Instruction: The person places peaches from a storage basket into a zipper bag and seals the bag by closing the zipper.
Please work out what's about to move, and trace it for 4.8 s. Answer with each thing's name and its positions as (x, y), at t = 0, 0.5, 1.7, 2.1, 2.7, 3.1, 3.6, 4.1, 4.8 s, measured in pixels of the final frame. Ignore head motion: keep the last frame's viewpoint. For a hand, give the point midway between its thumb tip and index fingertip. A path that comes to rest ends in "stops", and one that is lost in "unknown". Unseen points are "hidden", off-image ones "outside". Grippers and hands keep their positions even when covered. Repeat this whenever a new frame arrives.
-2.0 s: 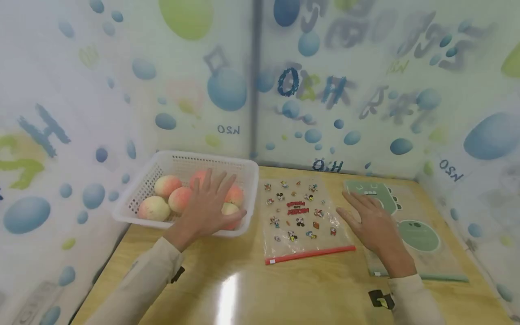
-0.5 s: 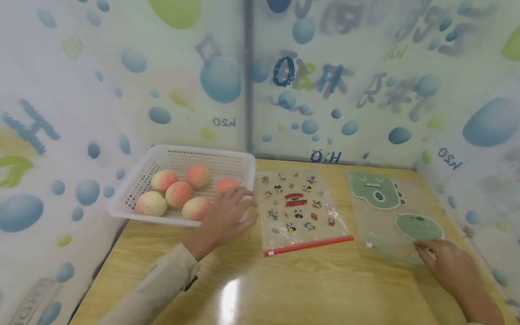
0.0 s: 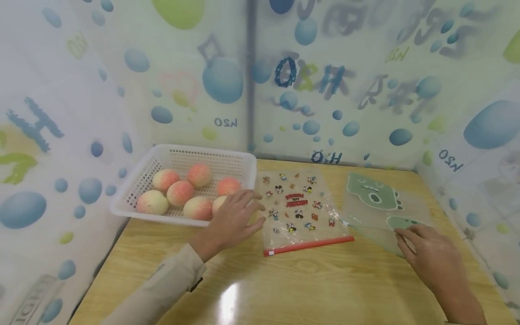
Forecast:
clear zipper bag with green dinosaur print: (390, 213) (378, 218) (368, 231) (366, 234) (366, 238) (365, 240) (354, 230) (342, 211) (344, 212)
left hand: (259, 215) (261, 220) (274, 230) (290, 239) (307, 245) (306, 237) (305, 225) (299, 218) (300, 219)
right hand: (392, 237) (366, 244) (336, 246) (329, 248) (324, 247) (325, 247) (333, 254) (346, 259) (357, 251)

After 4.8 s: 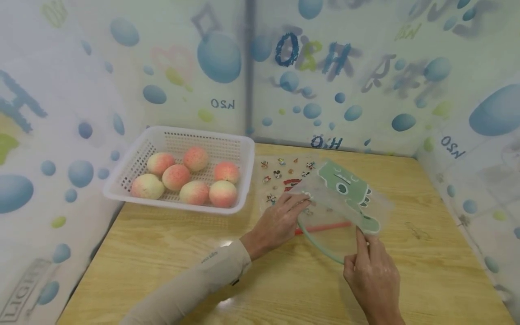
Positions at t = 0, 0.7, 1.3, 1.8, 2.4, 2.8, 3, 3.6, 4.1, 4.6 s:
clear zipper bag with green dinosaur print: (345, 202) (349, 210) (362, 226) (375, 242) (368, 237) (367, 236) stops
left hand: (299, 208) (295, 202) (298, 206) (311, 230) (294, 225) (277, 208) (257, 188) (198, 155) (166, 154) (162, 161)
right hand: (356, 240) (340, 244) (327, 242) (326, 236) (331, 232) (330, 234) stops

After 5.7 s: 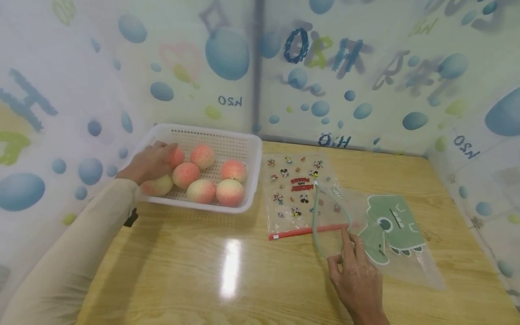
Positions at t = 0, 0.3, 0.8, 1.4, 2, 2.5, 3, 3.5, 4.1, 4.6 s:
yellow-pink peach: (173, 156) (176, 153) (185, 151) (176, 152) (178, 152) (179, 152) (178, 155) (175, 158) (176, 154) (194, 158)
left hand: (175, 152) (176, 153) (183, 156) (179, 153) (177, 152) (176, 151) (174, 154) (173, 160) (172, 158) (189, 164)

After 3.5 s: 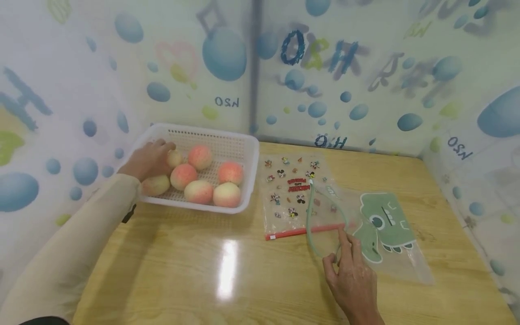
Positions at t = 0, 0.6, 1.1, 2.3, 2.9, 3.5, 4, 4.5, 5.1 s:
yellow-pink peach: (172, 159) (173, 154) (191, 159) (237, 177) (250, 182) (289, 210) (305, 220) (330, 236) hidden
left hand: (170, 160) (169, 158) (186, 165) (234, 184) (248, 190) (285, 217) (300, 227) (317, 236) (289, 225)

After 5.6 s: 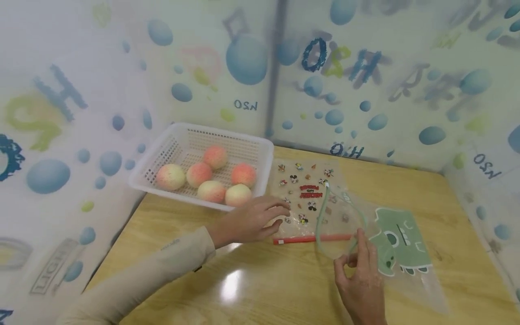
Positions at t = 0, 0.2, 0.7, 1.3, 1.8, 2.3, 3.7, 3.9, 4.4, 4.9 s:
reddish-pink peach: (244, 176) (244, 176) (244, 176) (244, 176) (247, 175) (246, 174) (250, 172) (252, 170) (261, 173) (275, 184)
left hand: (281, 219) (273, 213) (256, 193) (243, 175) (244, 170) (245, 172) (249, 171) (249, 169) (259, 173) (274, 183)

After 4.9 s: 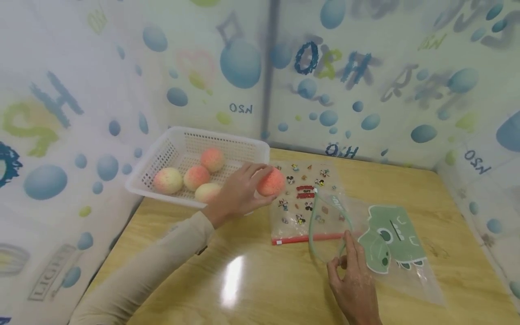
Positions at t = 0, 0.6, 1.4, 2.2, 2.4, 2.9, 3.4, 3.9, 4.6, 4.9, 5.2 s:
reddish-pink peach: (271, 182) (312, 217) (329, 226) stops
yellow-pink peach: (237, 198) (237, 198) (237, 198) (237, 198) (237, 197) (238, 195) (240, 196) (240, 196) (243, 186) (246, 180) (250, 177)
left hand: (270, 183) (312, 220) (307, 231) (270, 204) (264, 198) (243, 191) (237, 196) (238, 196) (242, 185) (244, 180) (247, 178)

